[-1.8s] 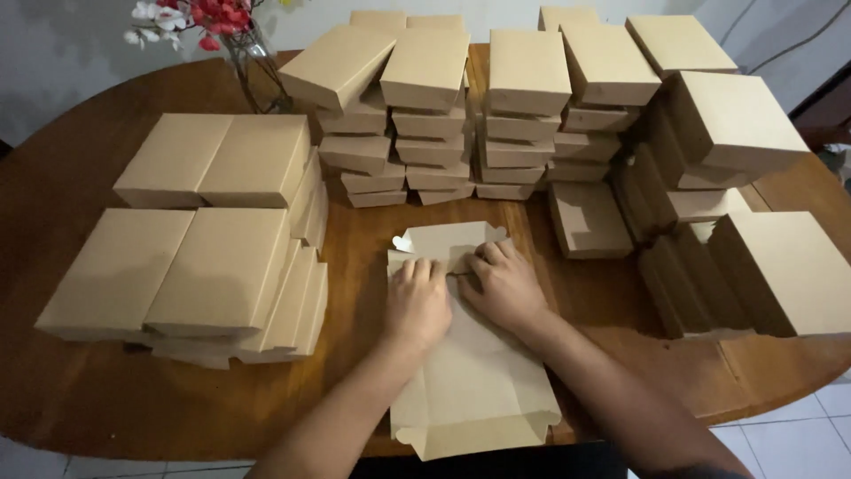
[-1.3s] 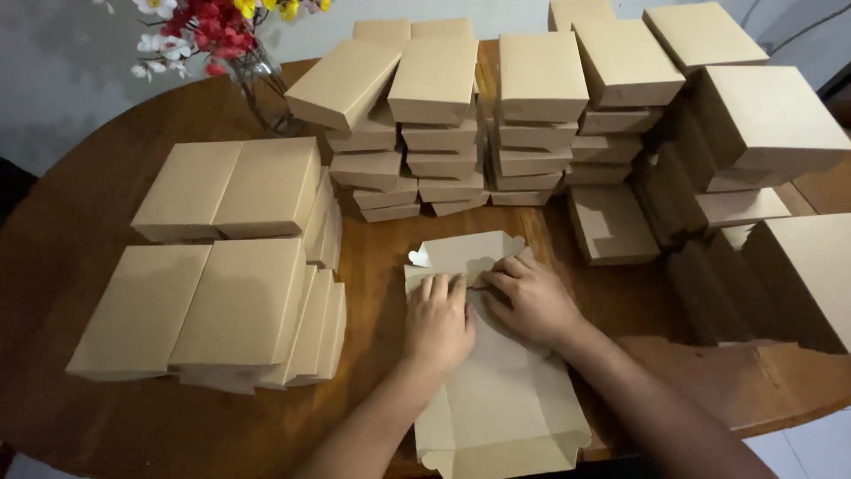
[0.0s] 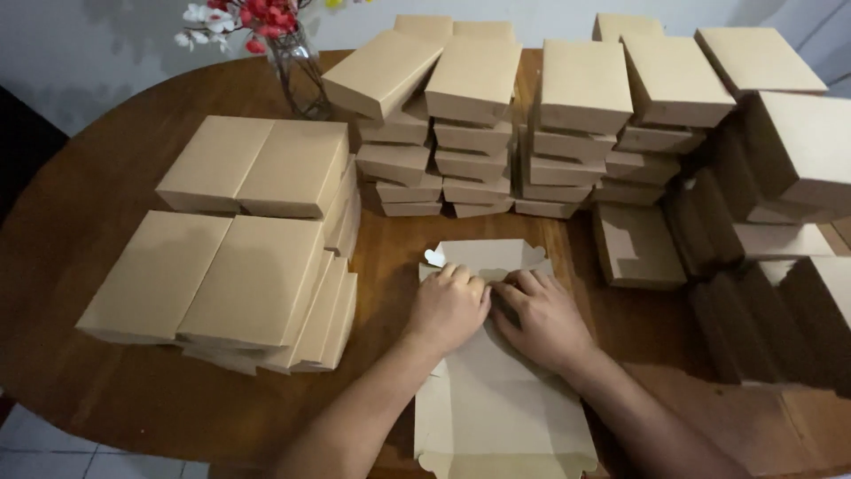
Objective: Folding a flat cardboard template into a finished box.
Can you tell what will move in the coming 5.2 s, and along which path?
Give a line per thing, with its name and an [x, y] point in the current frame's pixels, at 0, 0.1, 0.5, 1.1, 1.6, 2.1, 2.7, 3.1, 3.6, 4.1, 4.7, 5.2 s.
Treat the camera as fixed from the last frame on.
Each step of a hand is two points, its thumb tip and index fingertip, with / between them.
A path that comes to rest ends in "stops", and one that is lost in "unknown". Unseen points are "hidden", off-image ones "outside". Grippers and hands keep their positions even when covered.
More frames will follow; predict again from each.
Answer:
left hand: [483, 294]/[473, 296] [486, 293]/[475, 294] [488, 302]/[479, 296] [488, 310]/[483, 282] [480, 310]/[487, 285] [477, 313]/[481, 283] [482, 309]/[476, 292] [486, 302]/[478, 291] stops

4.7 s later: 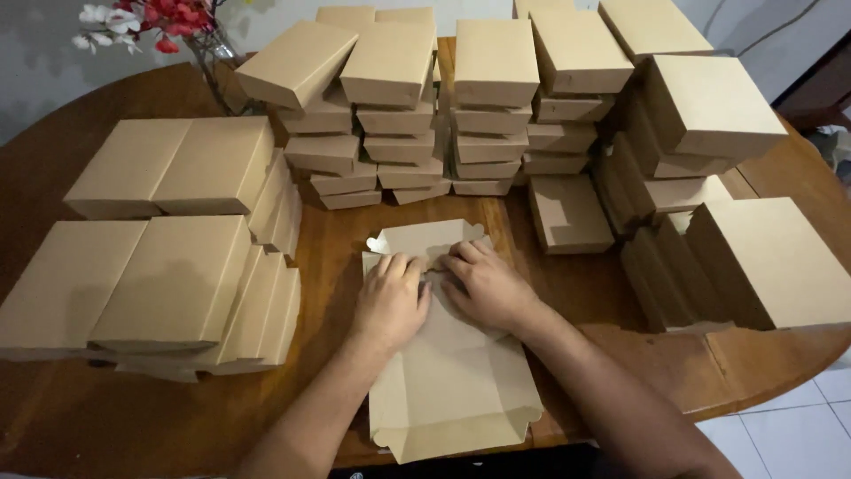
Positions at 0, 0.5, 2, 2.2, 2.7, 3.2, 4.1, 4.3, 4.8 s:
left hand: [427, 290]/[422, 266] [428, 287]/[428, 269] [420, 306]/[401, 278] [340, 363]/[338, 346] [137, 373]/[77, 375] [128, 356]/[105, 340] [369, 387]/[372, 373] [398, 301]/[414, 271] [421, 288]/[412, 283]
right hand: [445, 287]/[445, 266] [441, 284]/[436, 266] [452, 272]/[455, 261] [449, 272]/[450, 260] [449, 270]/[451, 259] [449, 273]/[453, 262] [449, 272]/[449, 259] [454, 278]/[448, 266] [462, 278]/[464, 278]

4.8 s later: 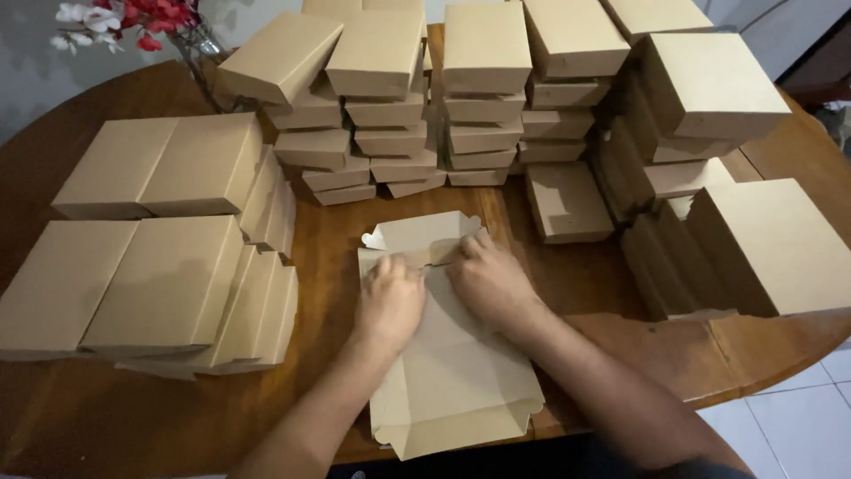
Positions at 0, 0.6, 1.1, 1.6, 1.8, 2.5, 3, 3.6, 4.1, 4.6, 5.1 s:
left hand: [421, 281]/[412, 276] [388, 270]/[388, 259] [381, 247]/[359, 229] [385, 250]/[361, 229] [387, 250]/[371, 228] [442, 301]/[451, 271] [463, 302]/[454, 270] [454, 303]/[455, 278] [462, 302]/[460, 278] [459, 304]/[455, 274] [457, 308]/[456, 277]
right hand: [462, 270]/[464, 270] [455, 255]/[453, 246] [472, 241]/[480, 210] [479, 258]/[480, 224] [481, 273]/[493, 228] [453, 314]/[449, 292] [492, 338]/[472, 302] [471, 293]/[457, 255] [484, 339]/[469, 296] [479, 309]/[465, 275] [470, 288]/[458, 252]

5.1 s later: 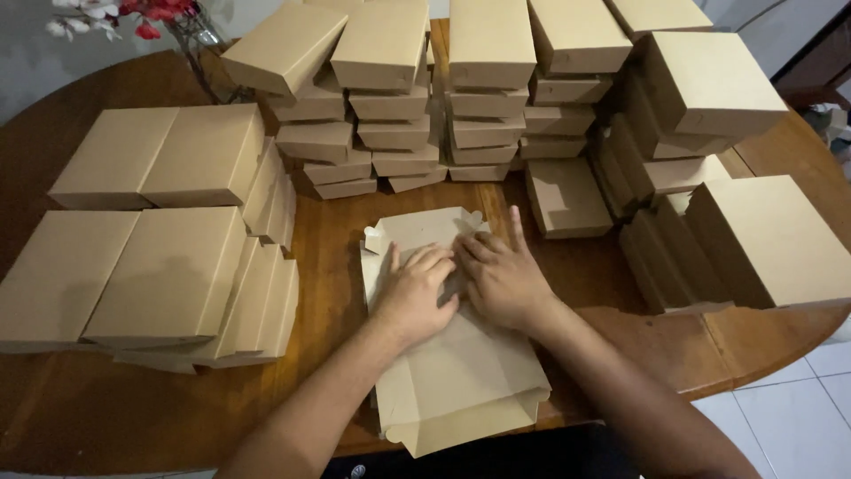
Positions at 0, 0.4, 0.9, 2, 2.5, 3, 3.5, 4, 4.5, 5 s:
flat brown cardboard box template: [449, 338] [448, 338] [448, 337] [449, 338] [448, 338] [447, 336] [443, 331] [433, 329] [441, 323] [442, 324]
left hand: [456, 302]/[454, 271] [466, 294]/[457, 265] [456, 302]/[454, 270] [460, 299]/[456, 272] [461, 298]/[456, 274] [450, 305]/[449, 270] [430, 297]/[434, 256] [397, 306]/[338, 277] [425, 311]/[403, 285] [386, 298]/[393, 289]
right hand: [469, 281]/[456, 246] [485, 335]/[475, 290] [472, 293]/[461, 261] [479, 323]/[467, 282] [482, 326]/[470, 287] [456, 275]/[454, 254] [451, 271]/[451, 228] [479, 269]/[477, 227] [493, 253]/[483, 220] [408, 349]/[394, 310]

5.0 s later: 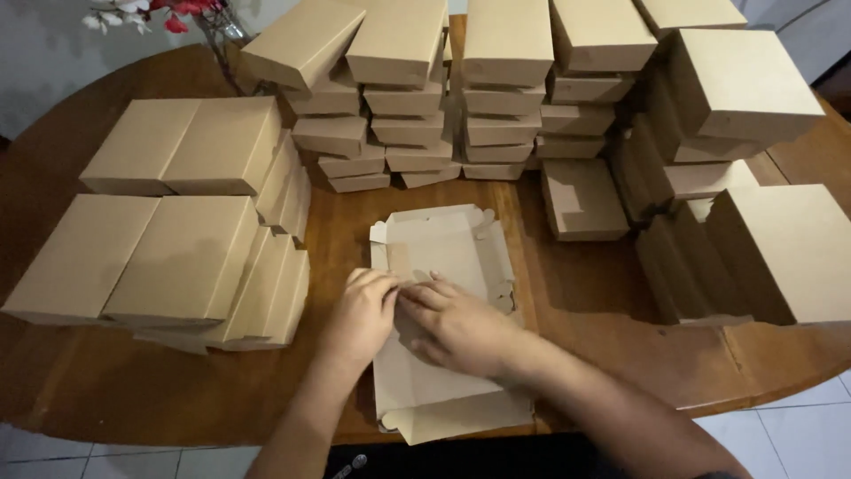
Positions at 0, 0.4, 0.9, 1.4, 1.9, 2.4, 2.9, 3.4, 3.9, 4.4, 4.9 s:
left hand: [393, 293]/[401, 285] [395, 301]/[396, 294] [402, 311]/[388, 270] [400, 312]/[392, 277] [412, 285]/[398, 252] [415, 328]/[393, 290] [421, 334]/[393, 285] [430, 315]/[391, 259] [443, 357]/[395, 281] [440, 356]/[398, 281] [427, 294]/[392, 256]
right hand: [411, 345]/[400, 306] [403, 344]/[401, 300] [405, 344]/[404, 306] [404, 348]/[403, 305] [398, 346]/[402, 311] [394, 353]/[394, 296] [405, 351]/[398, 298] [402, 345]/[403, 307] stops

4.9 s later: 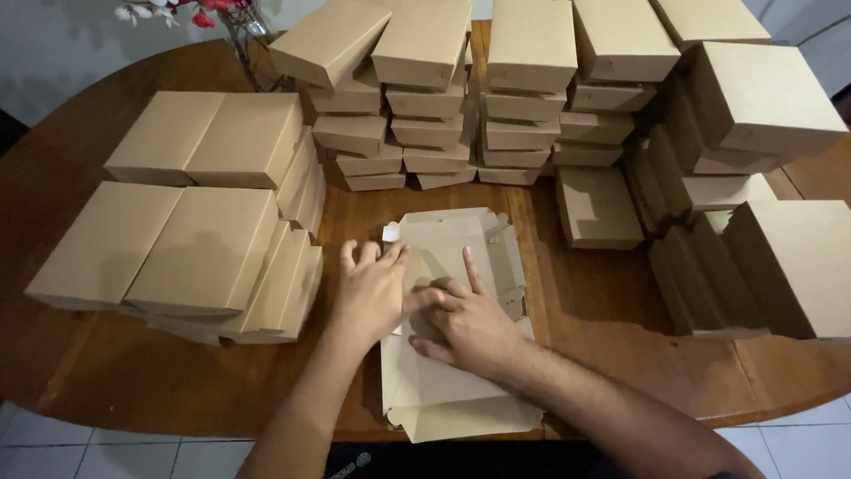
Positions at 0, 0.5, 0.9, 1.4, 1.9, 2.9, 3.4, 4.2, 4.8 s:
flat brown cardboard box template: [455, 322] [456, 323] [455, 322] [455, 323] [456, 321] [453, 284] [444, 291] [458, 304] [452, 303]
left hand: [441, 294]/[405, 256] [454, 382]/[407, 309] [445, 291]/[406, 251] [455, 365]/[410, 295] [429, 275]/[409, 251] [401, 248]/[386, 216] [377, 245]/[378, 215] [397, 283]/[417, 277] [427, 292]/[435, 270]
right hand: [413, 342]/[422, 313] [412, 341]/[415, 300] [414, 341]/[422, 307] [411, 346]/[410, 294] [430, 341]/[417, 301] [510, 222]/[522, 219] [507, 221]/[500, 221] [508, 274]/[494, 265] [466, 300]/[448, 269]

